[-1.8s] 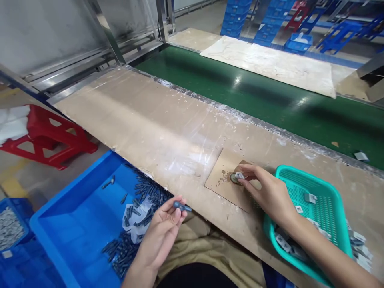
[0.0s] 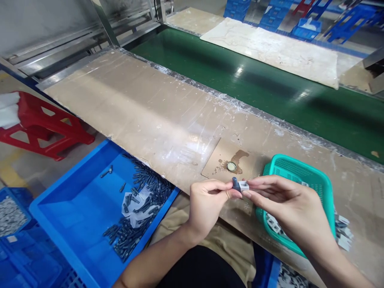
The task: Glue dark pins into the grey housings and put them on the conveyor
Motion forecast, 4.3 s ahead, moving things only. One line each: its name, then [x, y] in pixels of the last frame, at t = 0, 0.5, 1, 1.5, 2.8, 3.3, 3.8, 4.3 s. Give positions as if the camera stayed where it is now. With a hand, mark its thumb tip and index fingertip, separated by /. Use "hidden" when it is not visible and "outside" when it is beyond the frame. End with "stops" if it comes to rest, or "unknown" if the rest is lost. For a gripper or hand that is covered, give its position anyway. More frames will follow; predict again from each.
grey housing: hidden [342, 117] outside stops
dark pin: hidden [337, 115] outside stops
grey housing: hidden hidden hidden [278, 189] [242, 184] [243, 186] [231, 166] [235, 174]
dark pin: hidden hidden hidden [153, 192] [225, 181] [230, 183] [204, 174] [216, 178]
left hand: [243, 188]/[240, 189] [150, 174]/[142, 166] [158, 198]/[158, 193] [154, 192]/[151, 190] [227, 181]/[224, 178] [230, 181]/[225, 176] [205, 174]/[202, 172] [215, 178]/[213, 175]
right hand: [246, 194]/[247, 187] [323, 119]/[328, 117] [291, 176]/[285, 169] [274, 192]/[269, 188] [244, 187]/[243, 180] [245, 188]/[245, 181] [237, 168]/[234, 166] [238, 176]/[239, 172]

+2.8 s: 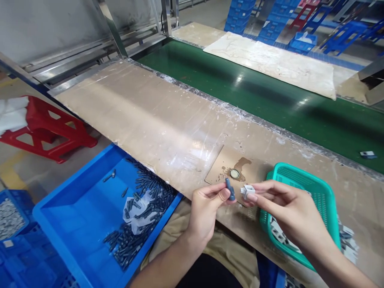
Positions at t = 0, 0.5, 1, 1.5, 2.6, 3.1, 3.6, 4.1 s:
grey housing: [248, 192] [249, 195] [235, 174] [240, 182] [370, 144] stops
dark pin: [230, 189] [235, 190] [209, 181] [220, 185] hidden [360, 141] stops
grey housing: hidden hidden hidden hidden hidden [297, 198] [256, 175] [237, 175]
left hand: [232, 189]/[229, 185] [235, 189]/[229, 184] [210, 182]/[206, 179] [220, 185]/[218, 183] [142, 188]/[136, 181] [159, 205]/[156, 203] [158, 201]/[159, 200] [156, 209]/[159, 201]
right hand: [249, 196]/[248, 188] [249, 196]/[249, 189] [241, 176]/[237, 174] [242, 184]/[243, 180] [335, 127]/[334, 128] [287, 195]/[289, 196] [250, 175]/[246, 168] [240, 176]/[234, 173]

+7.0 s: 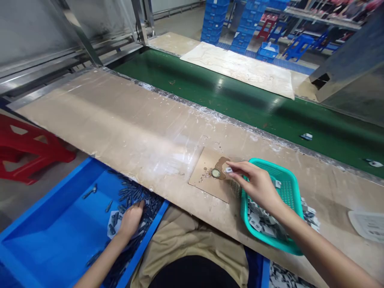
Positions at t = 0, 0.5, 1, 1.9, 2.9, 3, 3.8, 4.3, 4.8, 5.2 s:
grey housing: [229, 170] [213, 173] [203, 219] [278, 128] [305, 143] stops
dark pin: hidden [126, 216] [201, 203] hidden [300, 143] stops
grey housing: hidden hidden hidden hidden [223, 172] [220, 171] [213, 207] [212, 199] [303, 146] [303, 146]
dark pin: hidden hidden hidden hidden hidden hidden [203, 199] [211, 192] [298, 145] [298, 145]
left hand: [142, 211]/[146, 208] [133, 214]/[131, 211] [197, 224]/[206, 218] unknown
right hand: [232, 173]/[227, 166] [221, 175]/[219, 171] [219, 215]/[222, 200] [274, 129]/[281, 127] [227, 174]/[223, 168] [224, 174]/[220, 169] [221, 213]/[232, 202] [218, 198]/[227, 188] [290, 127]/[288, 130] [256, 198]/[252, 196]

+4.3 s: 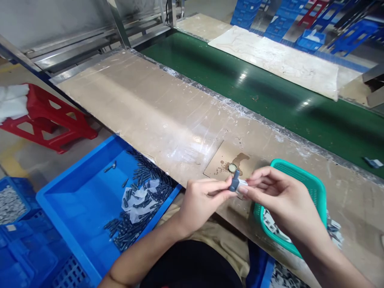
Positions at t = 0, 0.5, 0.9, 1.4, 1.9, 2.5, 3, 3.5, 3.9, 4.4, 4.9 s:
grey housing: [242, 186] [374, 142] stops
dark pin: [235, 181] [366, 141] stops
grey housing: hidden hidden hidden [301, 191] [245, 163] [243, 175] [243, 187] outside stops
dark pin: hidden hidden hidden hidden hidden [199, 185] [237, 184] [295, 171] [383, 152] stops
grey housing: [299, 188] [299, 188] [299, 188] [299, 188] [299, 188] [299, 188] [299, 188] [299, 188] [297, 185] [295, 190] [249, 161]
left hand: [238, 193]/[238, 180] [154, 172]/[154, 167] [163, 178]/[165, 180] [165, 173]/[166, 170] [162, 170]/[163, 169] [203, 188]/[201, 184] [245, 189]/[240, 185] [147, 170]/[143, 164] [159, 177]/[159, 174] [152, 184]/[154, 183] [150, 191]/[151, 186]
right hand: [241, 188]/[250, 180] [333, 128]/[328, 131] [274, 198]/[269, 195] [302, 186]/[287, 186] [241, 165]/[234, 162] [244, 180]/[243, 172] [243, 196]/[243, 187] [338, 148]/[339, 143] [299, 186]/[295, 189] [294, 191]/[293, 188] [250, 163]/[246, 155]

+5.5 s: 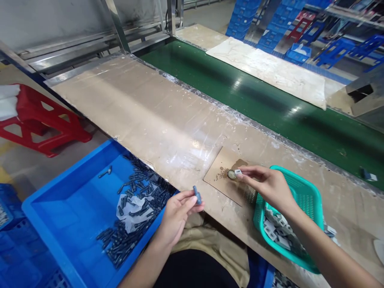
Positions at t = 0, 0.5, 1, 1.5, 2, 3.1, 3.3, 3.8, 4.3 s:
grey housing: [238, 173] [246, 196] [238, 194] [237, 173] [330, 135] [383, 158] stops
dark pin: [197, 195] [226, 197] [227, 194] [230, 171] [326, 135] [373, 158] stops
grey housing: hidden hidden hidden hidden hidden hidden [303, 213] [310, 204] [238, 172]
dark pin: hidden hidden hidden hidden hidden hidden hidden [165, 199] [197, 220]
left hand: [198, 196]/[200, 192] [231, 194]/[231, 192] [237, 195]/[237, 193] [227, 180]/[235, 169] [151, 191]/[151, 181] [155, 187]/[153, 185] [160, 190]/[157, 188] [156, 200]/[155, 194] [203, 231]/[193, 220]
right hand: [238, 176]/[238, 172] [248, 200]/[247, 191] [242, 200]/[242, 191] [240, 180]/[241, 175] [323, 132]/[322, 137] [296, 211]/[287, 205] [296, 213]/[284, 207] [300, 202]/[297, 203] [237, 174]/[234, 172]

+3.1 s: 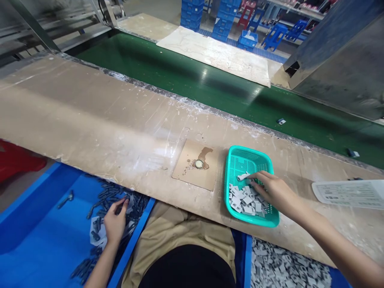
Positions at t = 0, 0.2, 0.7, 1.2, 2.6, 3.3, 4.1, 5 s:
grey housing: hidden [256, 184] [248, 178] [185, 167] [195, 151] [282, 128] stops
dark pin: hidden hidden [119, 216] [138, 233] [200, 149] [278, 129] stops
grey housing: hidden hidden hidden hidden hidden hidden [231, 172] [197, 167]
dark pin: hidden hidden hidden hidden hidden hidden [115, 206] [162, 203]
left hand: [127, 201]/[126, 199] [133, 202]/[131, 201] [126, 216]/[123, 210] [165, 235]/[159, 225] [183, 174]/[173, 157] [126, 216]/[132, 208] [113, 203]/[115, 205] [165, 206]/[166, 200]
right hand: [254, 183]/[248, 180] [256, 185]/[247, 182] [248, 177]/[249, 178] [199, 165]/[198, 164] [209, 150]/[212, 148] [236, 193]/[231, 191] [228, 174]/[225, 164] [200, 169]/[199, 164]

